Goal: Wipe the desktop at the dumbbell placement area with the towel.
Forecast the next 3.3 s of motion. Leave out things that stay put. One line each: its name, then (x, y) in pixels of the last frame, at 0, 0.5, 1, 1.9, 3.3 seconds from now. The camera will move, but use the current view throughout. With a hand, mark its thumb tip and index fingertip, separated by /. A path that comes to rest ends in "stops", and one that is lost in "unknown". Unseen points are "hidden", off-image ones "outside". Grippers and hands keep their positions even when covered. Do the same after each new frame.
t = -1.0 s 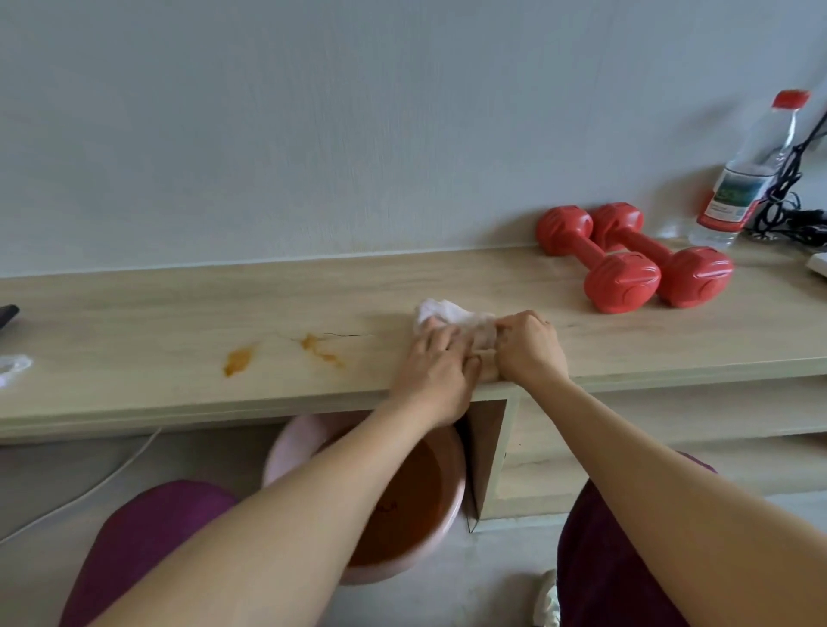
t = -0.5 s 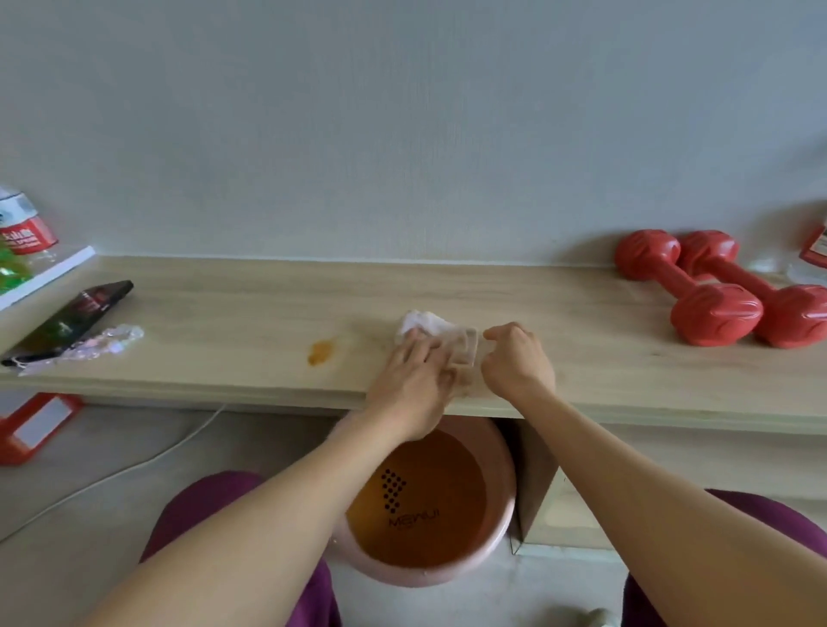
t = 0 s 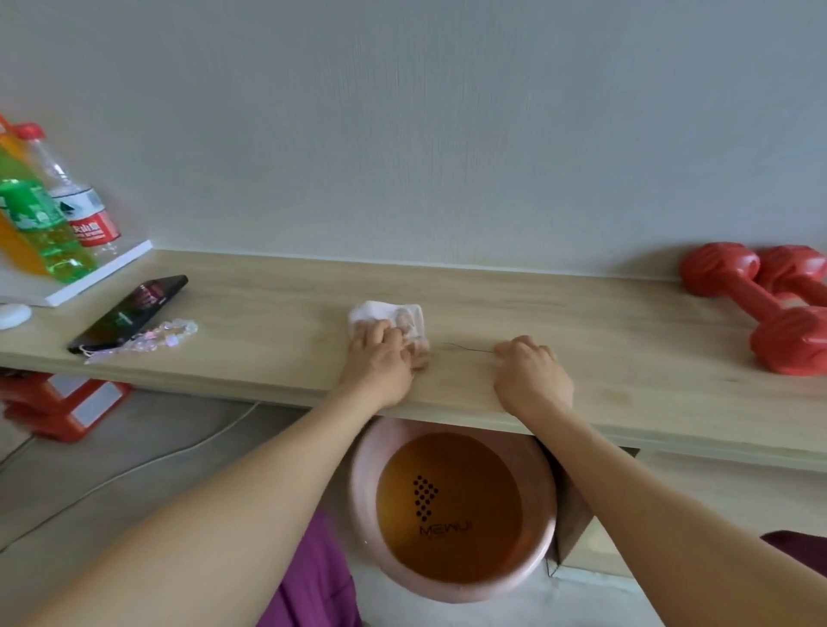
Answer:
small white towel: (389, 327) (400, 327) (421, 331) (415, 327) (518, 543)
left hand: (408, 341)/(397, 330) (415, 350)/(414, 330) (430, 354)/(429, 340) (432, 348)/(450, 355) (527, 541)/(530, 533)
right hand: (525, 374)/(503, 365) (521, 369)/(498, 359) (522, 367)/(497, 353) (640, 407)/(606, 373) (549, 534)/(540, 544)

